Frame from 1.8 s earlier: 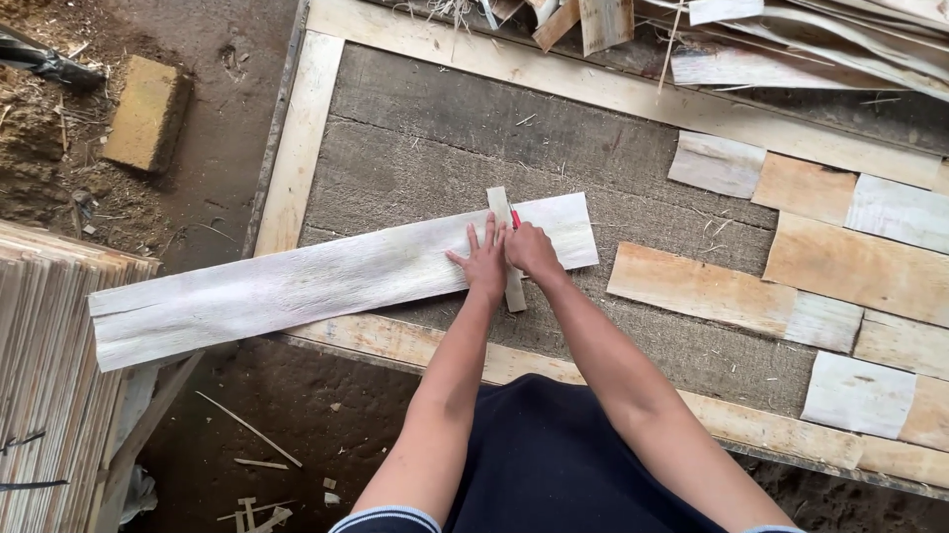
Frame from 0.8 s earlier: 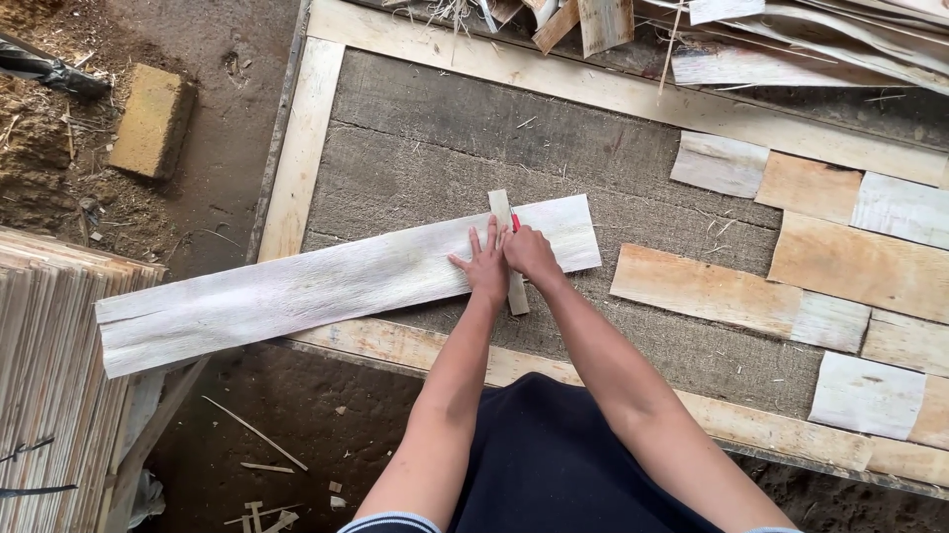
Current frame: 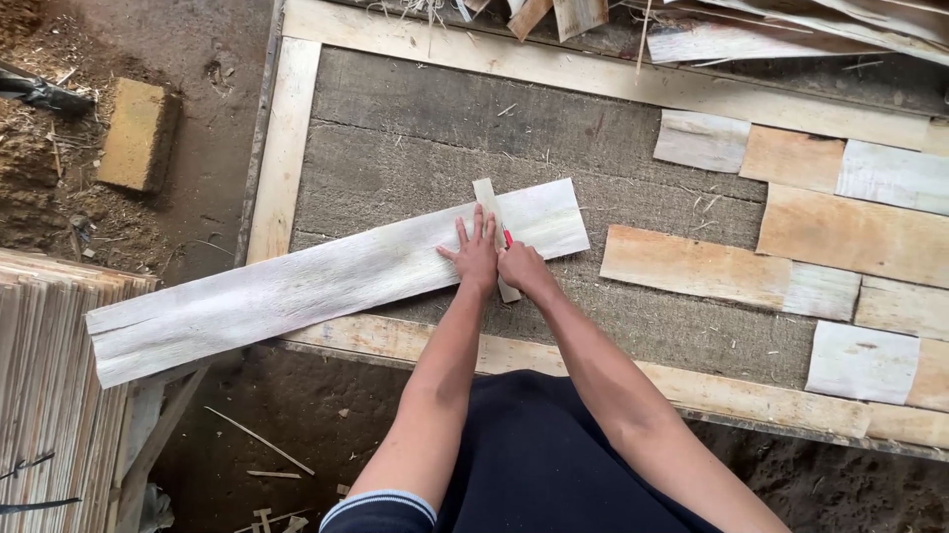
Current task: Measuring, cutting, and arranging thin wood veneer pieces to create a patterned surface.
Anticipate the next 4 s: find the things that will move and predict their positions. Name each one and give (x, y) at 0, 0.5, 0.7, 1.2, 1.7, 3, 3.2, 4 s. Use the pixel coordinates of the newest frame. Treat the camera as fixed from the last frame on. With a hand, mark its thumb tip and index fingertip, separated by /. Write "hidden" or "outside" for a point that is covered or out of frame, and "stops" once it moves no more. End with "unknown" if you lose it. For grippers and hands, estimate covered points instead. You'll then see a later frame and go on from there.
long pale veneer sheet: (338, 281) (338, 281) (336, 283) (339, 284) (347, 282) (386, 300) (410, 306) (485, 333)
red utility knife: (509, 240) (530, 296) (538, 314) (548, 304) (555, 278) (649, 348) (670, 367) hidden
narrow wooden straightedge strip: (497, 240) (496, 238) (497, 238) (499, 244) (518, 234) (504, 219) stops
left hand: (499, 252)/(493, 218) (502, 259)/(492, 217) (502, 258)/(492, 217) (507, 262)/(493, 226) (489, 257)/(498, 235) (511, 223)/(494, 242) (544, 238)/(524, 254) (638, 292)/(605, 306)
right hand: (493, 252)/(507, 259) (509, 298)/(522, 304) (518, 309)/(529, 316) (511, 309)/(535, 309) (512, 292)/(531, 283) (598, 323)/(610, 307) (633, 319)/(635, 317) (662, 290)/(663, 308)

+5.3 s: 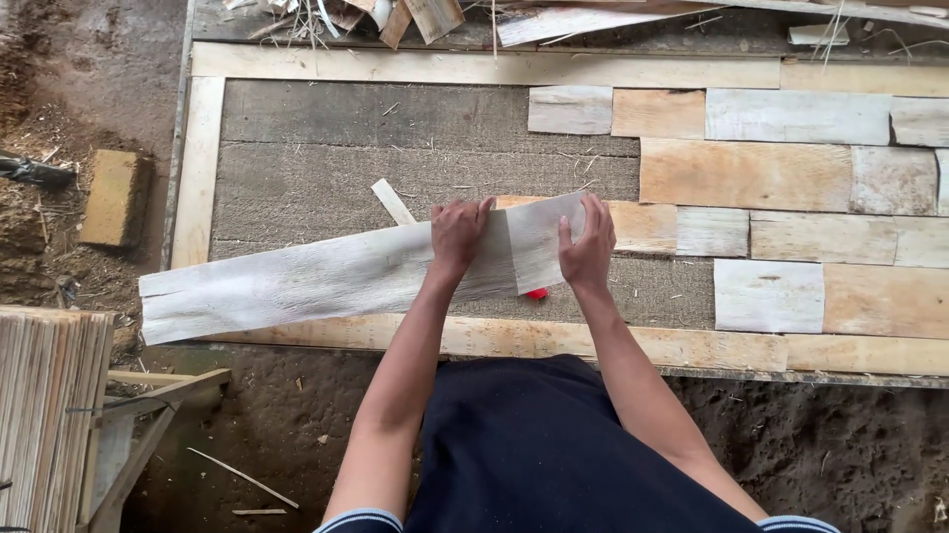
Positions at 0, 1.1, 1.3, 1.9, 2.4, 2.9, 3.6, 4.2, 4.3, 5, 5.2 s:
long pale veneer sheet: (371, 272) (349, 271) (362, 266) (359, 269) (373, 267) (375, 276) (232, 377) (135, 385) (134, 386) (164, 327) (184, 314)
red utility knife: (537, 295) (537, 295) (537, 295) (537, 295) (537, 295) (537, 295) (537, 295) (537, 295) (537, 295) (537, 295) (526, 278)
narrow wooden straightedge strip: (394, 204) (394, 204) (394, 204) (394, 204) (394, 204) (394, 204) (394, 204) (423, 245) (424, 244) (492, 162) (509, 149)
left hand: (493, 199)/(478, 224) (502, 204)/(486, 221) (508, 219)/(488, 215) (483, 237)/(498, 232) (450, 236)/(416, 207) (430, 219)/(417, 201) (388, 266)/(372, 232) (312, 270)/(298, 240) (309, 271)/(296, 240) (327, 243)/(320, 210) (346, 234)/(340, 201)
right hand: (562, 221)/(580, 199) (534, 215)/(537, 213) (572, 210)/(581, 202) (570, 190)/(564, 195) (546, 219)/(549, 217) (533, 223)/(537, 216) (450, 237)/(455, 239) (408, 259)/(415, 237) (410, 257)/(421, 231) (473, 199)/(493, 183) (482, 266)/(497, 254)

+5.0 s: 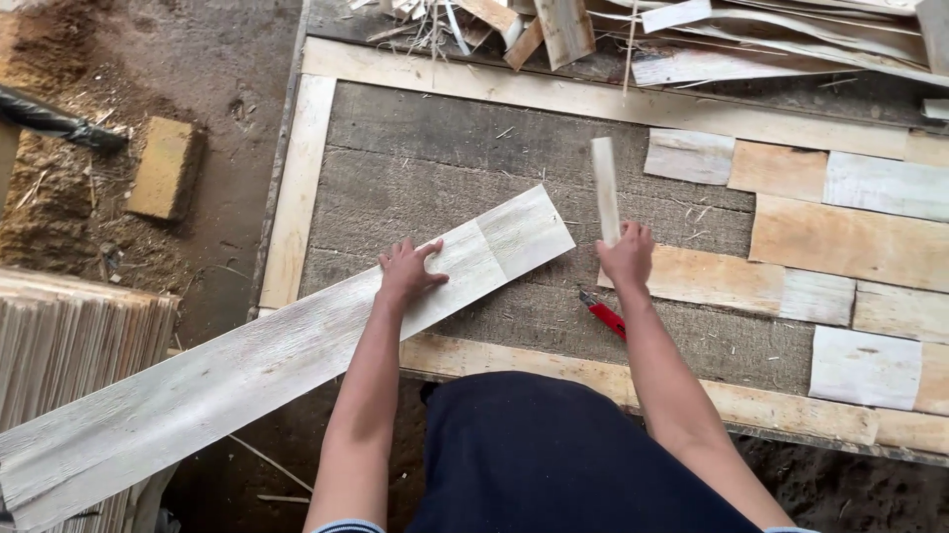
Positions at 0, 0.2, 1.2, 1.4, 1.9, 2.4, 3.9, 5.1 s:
long pale veneer sheet: (289, 355) (303, 340) (358, 299) stops
red utility knife: (605, 315) (614, 320) (587, 227) (595, 223) (591, 227) (516, 232) (508, 228) (520, 260)
narrow wooden straightedge strip: (607, 207) (628, 196) stops
left hand: (450, 280)/(442, 245) (464, 271)/(459, 235) (487, 278)/(493, 241) (490, 281)/(494, 240) (493, 291)/(490, 239) (492, 291)/(486, 232) stops
right hand: (596, 249)/(618, 236) (599, 319)/(611, 306) (563, 240)/(579, 232) (571, 234)/(586, 226) (568, 235)/(579, 228) (501, 238)/(514, 239) (493, 233)/(507, 235) (507, 269)/(521, 271)

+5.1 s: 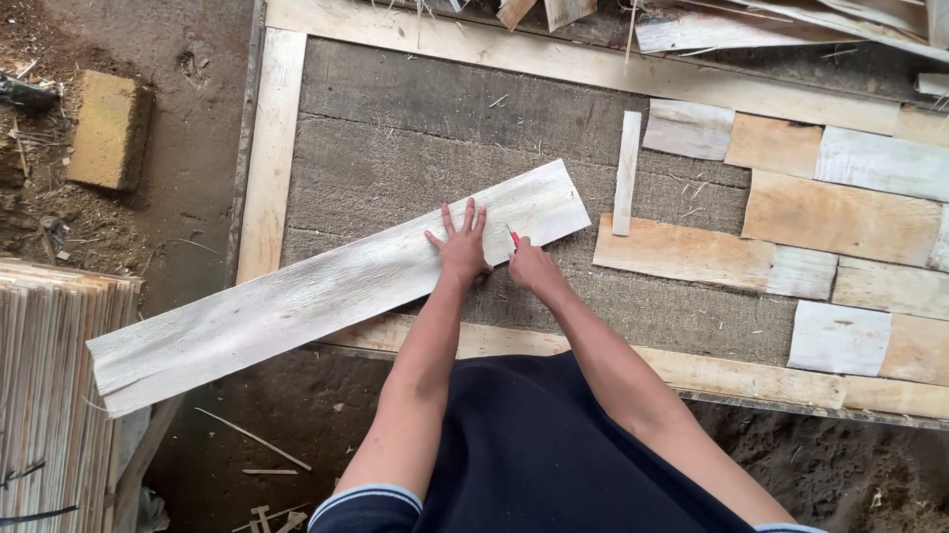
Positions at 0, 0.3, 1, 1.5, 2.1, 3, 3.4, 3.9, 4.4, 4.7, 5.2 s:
long pale veneer sheet: (341, 287) (343, 288) (357, 287) (362, 290) (411, 312) (411, 354) (404, 359) (405, 349) (387, 344) (401, 350) (409, 340)
red utility knife: (515, 240) (521, 256) (540, 287) (543, 294) (573, 317) stops
left hand: (492, 273)/(483, 210) (492, 273)/(484, 210) (496, 272)/(485, 207) (495, 228)/(480, 208) (539, 244)/(516, 254) (553, 275)/(531, 286) (548, 281)/(525, 294) (542, 276)/(519, 294) (529, 275)/(510, 286) (531, 270)/(509, 283) (544, 253)/(523, 276)
right hand: (507, 255)/(520, 256) (515, 272)/(528, 272) (541, 295)/(550, 294) (549, 303)/(557, 294) (644, 241)/(637, 250) (632, 253)/(611, 263) (618, 251)/(594, 263) (598, 252)/(571, 262) (589, 256)/(584, 249) (597, 245)/(604, 232) (539, 246)/(552, 268)

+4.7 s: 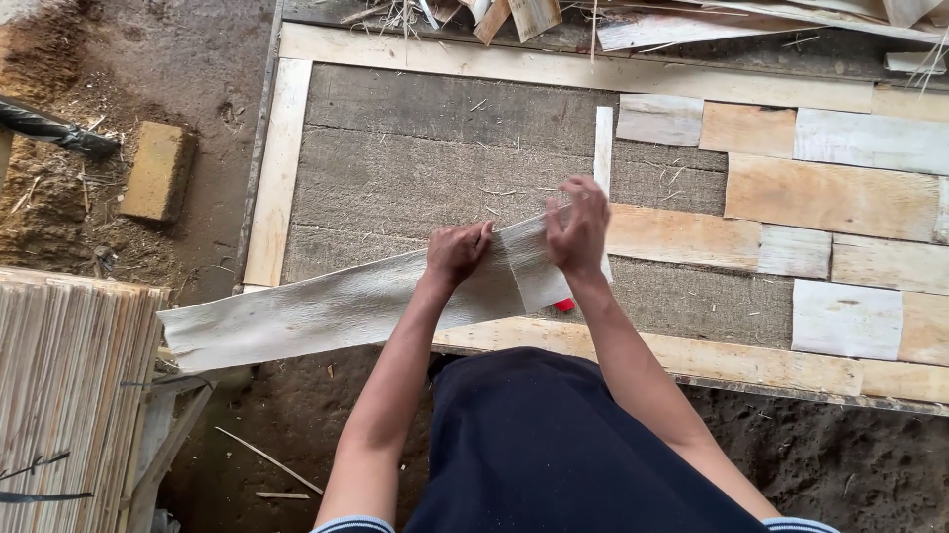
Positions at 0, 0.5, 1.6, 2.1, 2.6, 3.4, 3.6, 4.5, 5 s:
long pale veneer sheet: (374, 303) (382, 297) (373, 293) (344, 307) (358, 303) (362, 296) (363, 295) (335, 284) (344, 281)
red utility knife: (565, 305) (565, 305) (565, 305) (565, 305) (565, 305) (536, 275) (537, 250) (491, 212) (489, 211)
left hand: (493, 228)/(477, 246) (505, 212)/(490, 239) (506, 233)/(503, 236) (499, 221)/(498, 222) (495, 207)/(496, 209) (484, 271)/(468, 208) (477, 271)/(470, 207) (460, 274)/(470, 215) (465, 274)/(473, 215)
right hand: (552, 200)/(558, 188) (499, 205)/(516, 228) (520, 214)/(527, 225) (529, 235)/(529, 233) (545, 207)/(544, 191) (536, 284)/(540, 271) (526, 262)/(529, 265) (478, 209)/(491, 215) (475, 208)/(489, 214)

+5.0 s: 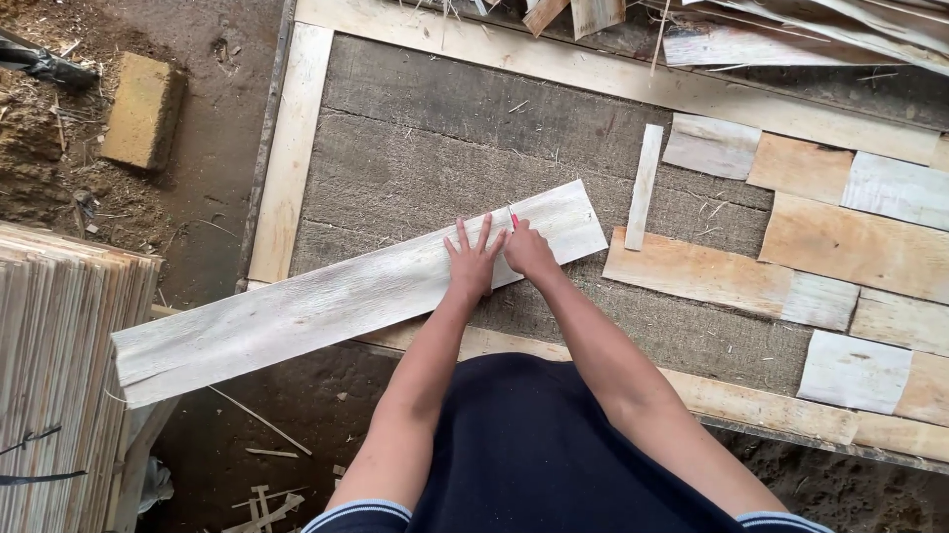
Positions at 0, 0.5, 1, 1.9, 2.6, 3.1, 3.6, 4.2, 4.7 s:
long pale veneer sheet: (360, 293) (360, 295) (362, 294) (361, 293) (329, 309) (343, 309) (372, 316) (386, 304) (386, 304)
red utility knife: (516, 222) (518, 232) (518, 224) (512, 222) (559, 276) (637, 247) (681, 261) (853, 319) (884, 259)
square pale veneer offcut: hidden hidden hidden hidden (571, 231) (572, 235) (578, 242) (706, 246) outside
left hand: (487, 296)/(502, 234) (510, 281)/(506, 228) (508, 283)/(501, 226) (509, 282)/(501, 224) (512, 283)/(506, 224) (529, 292)/(526, 248) (546, 289)/(537, 258) (619, 293)/(614, 272) (606, 284)/(604, 271)
right hand: (508, 232)/(521, 236) (511, 245)/(523, 246) (512, 234)/(524, 236) (508, 233)/(520, 236) (542, 279)/(546, 286) (584, 258)/(615, 238) (611, 249)/(618, 248) (740, 281)/(748, 277) (772, 237)/(778, 235)

